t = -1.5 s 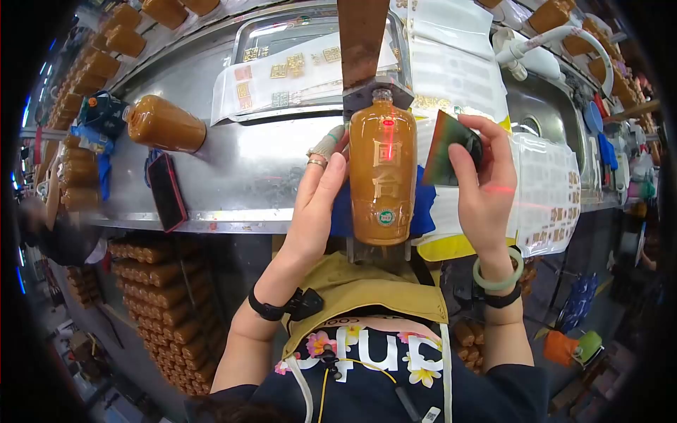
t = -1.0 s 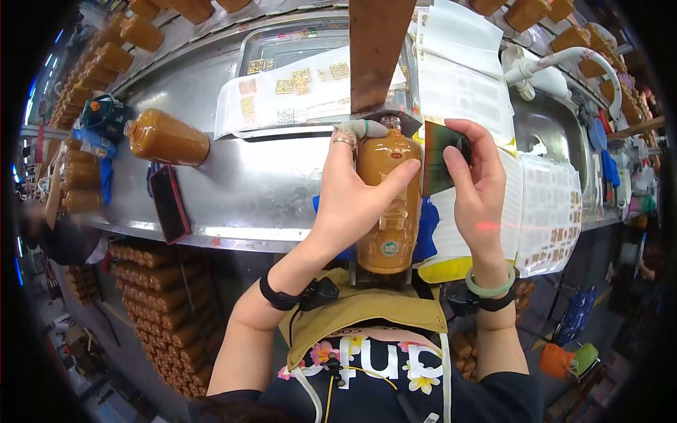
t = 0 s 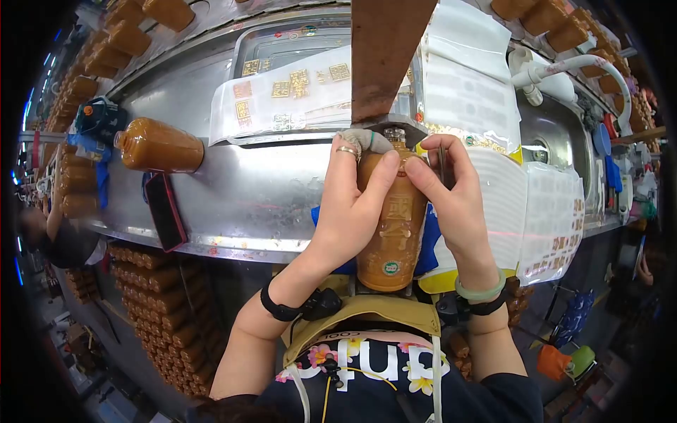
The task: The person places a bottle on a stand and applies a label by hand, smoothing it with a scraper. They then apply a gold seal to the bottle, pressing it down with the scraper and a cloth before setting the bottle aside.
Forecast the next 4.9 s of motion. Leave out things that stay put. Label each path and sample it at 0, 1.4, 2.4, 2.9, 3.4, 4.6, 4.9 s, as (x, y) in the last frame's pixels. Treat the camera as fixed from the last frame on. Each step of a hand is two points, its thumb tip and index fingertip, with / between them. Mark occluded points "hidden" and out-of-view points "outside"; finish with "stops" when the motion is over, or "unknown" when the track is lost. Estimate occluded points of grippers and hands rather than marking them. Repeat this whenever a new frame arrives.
amber ceramic bottle: (390, 219) (389, 214) (392, 216) (388, 221) (387, 229) (394, 243) (395, 235)
dark green scraper card: (442, 167) (451, 153) (443, 169) (392, 181) (375, 188) (441, 212) (461, 197)
left hand: (392, 161)/(385, 150) (405, 174)/(387, 144) (395, 162)/(390, 142) (343, 150)/(371, 132) (302, 188)/(333, 160) (340, 285)/(339, 204) (398, 289)/(395, 225)
right hand: (407, 165)/(420, 148) (422, 151)/(428, 141) (410, 173)/(415, 153) (405, 178)/(383, 161) (402, 188)/(382, 171) (437, 207)/(459, 175) (463, 192)/(473, 172)

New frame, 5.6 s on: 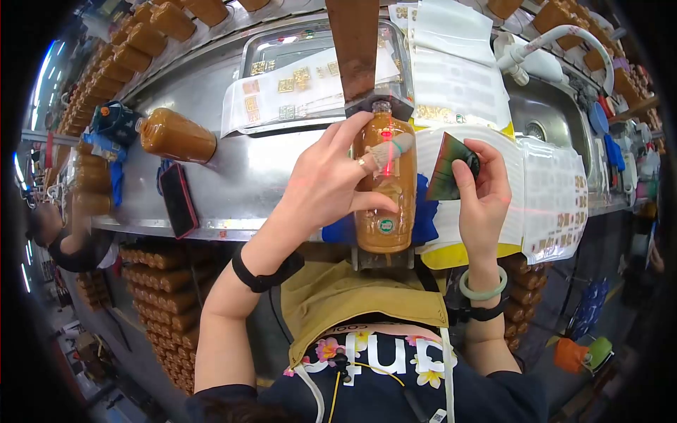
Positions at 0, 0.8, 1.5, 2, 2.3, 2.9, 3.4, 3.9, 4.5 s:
dark green scraper card: (452, 168) (370, 140) (396, 154) (373, 275) (378, 275) (494, 180) hidden hidden (438, 195)
left hand: (389, 209)/(397, 147) (386, 274)/(384, 221) (379, 242)/(338, 183) (378, 238)/(340, 181) (376, 236)/(344, 175) (389, 243)/(369, 188) (375, 238)/(343, 178) (370, 238)/(353, 189) (389, 254)/(334, 170)
right hand: (457, 164)/(464, 144) (398, 166)/(373, 150) (412, 155)/(403, 142) (396, 280)/(378, 289) (408, 274)/(394, 279) (470, 176)/(488, 154) (368, 69)/(376, 70) (367, 48)/(370, 43) (416, 186)/(389, 171)

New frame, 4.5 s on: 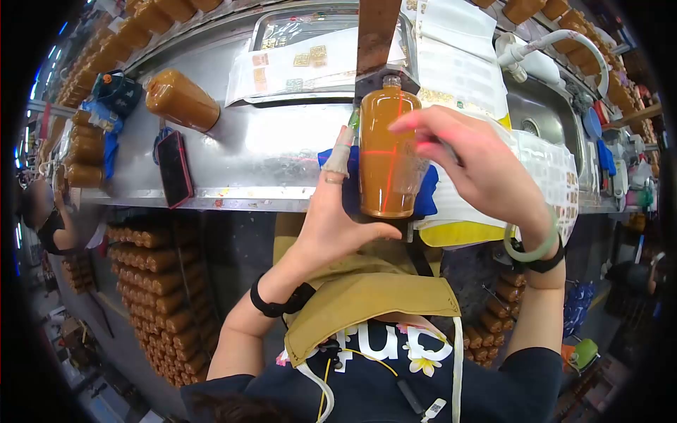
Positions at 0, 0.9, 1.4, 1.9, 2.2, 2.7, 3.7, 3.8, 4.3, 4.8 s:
dark green scraper card: (449, 153) (437, 132) (438, 133) (437, 132) (442, 135) (438, 131) (410, 202) (410, 202) (410, 200) (456, 180)
square gold seal decal: (415, 169) (395, 133) stops
left hand: (394, 220)/(346, 130) (402, 166)/(369, 120) (402, 165)/(370, 118) (402, 165)/(370, 114) (373, 141)/(361, 113) (399, 165)/(369, 115) (386, 153)/(366, 117) (387, 153)/(367, 119) (387, 154)/(366, 117) (353, 166)/(336, 121)
right hand: (427, 146)/(404, 127) (398, 119)/(413, 96) (396, 123)/(413, 96) (398, 120)/(414, 96) (410, 114)/(415, 97) (397, 119)/(410, 95) (410, 193)/(408, 172) (410, 192)/(408, 171) (413, 193)/(409, 171) (467, 171)/(467, 149)

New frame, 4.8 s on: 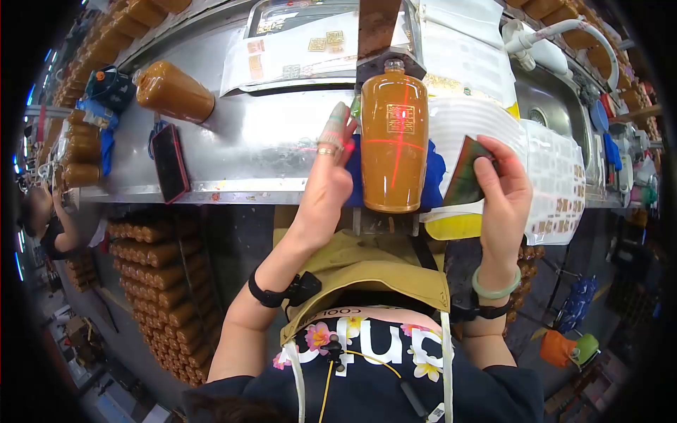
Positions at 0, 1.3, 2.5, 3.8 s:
amber ceramic bottle: (394, 141) (396, 138) (393, 134) (396, 180)
dark green scraper card: (465, 172) (451, 150) hidden (492, 116)
left hand: (355, 157)/(336, 108) (402, 146)/(374, 93) (290, 120)/(327, 99) (369, 112)/(376, 99)
right hand: (477, 163)/(477, 139) (439, 118)/(437, 101) (413, 202)/(400, 195) (469, 120)/(491, 101)

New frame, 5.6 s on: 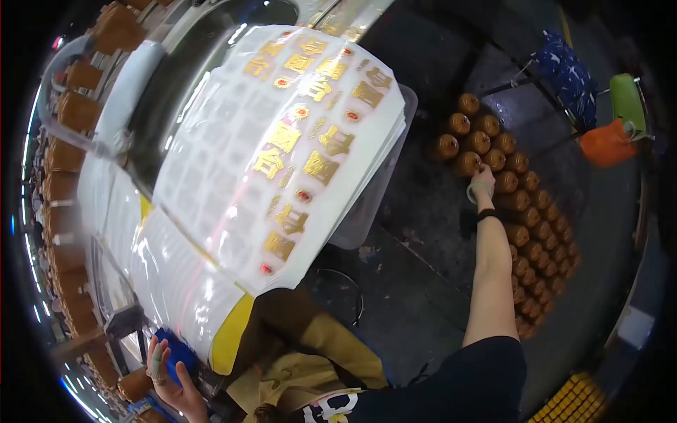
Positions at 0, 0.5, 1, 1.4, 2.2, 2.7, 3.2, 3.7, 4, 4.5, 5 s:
amber ceramic bottle: (134, 385) (134, 385) (137, 386) (150, 396) (147, 363) (149, 360) stops
dark green scraper card: hidden hidden hidden (163, 405) (159, 341) (156, 328) (153, 314) (151, 299) (164, 315) (112, 257) hidden
white translucent cover sheet: (185, 280) (185, 280) (185, 280) (185, 280) (185, 280) (190, 272) (191, 271) (196, 274) (189, 271) (185, 239) (224, 42)
left hand: (177, 362)/(159, 344) (159, 398)/(137, 391) (126, 378)/(131, 389) (134, 401)/(126, 380) (144, 376)/(129, 361) (152, 379)/(136, 359) stops
right hand: (475, 170)/(481, 164) (387, 272)/(386, 264) (215, 359)/(206, 353) (180, 411)/(138, 389) (165, 349)/(158, 340) (205, 356)/(199, 359) (203, 352)/(198, 358) (154, 304)/(151, 299) (158, 317)/(161, 309) (105, 256)/(114, 244) unknown

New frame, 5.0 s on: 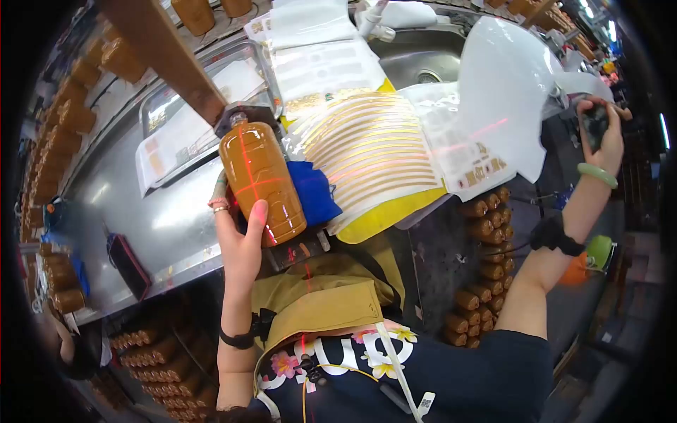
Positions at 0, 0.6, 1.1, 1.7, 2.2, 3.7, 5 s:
dark green scraper card: (594, 127) (534, 213) hidden hidden hidden (331, 224) (336, 222)
white translucent cover sheet: (506, 95) (520, 194) hidden hidden hidden hidden hidden
thin gold decal strip: hidden hidden hidden (328, 112) (322, 92) (289, 237) (289, 236)
left hand: (261, 201)/(231, 168) (254, 200)/(230, 171) (258, 200)/(231, 168) (299, 247)/(229, 188) (278, 236)/(225, 196) (269, 239)/(234, 200) (274, 237)/(264, 236)
right hand: (606, 103)/(599, 99) (547, 199)/(537, 199) (508, 184)/(509, 184) (320, 104)/(322, 94) (329, 94)/(337, 91) (302, 231)/(310, 227) (306, 233)/(312, 228)

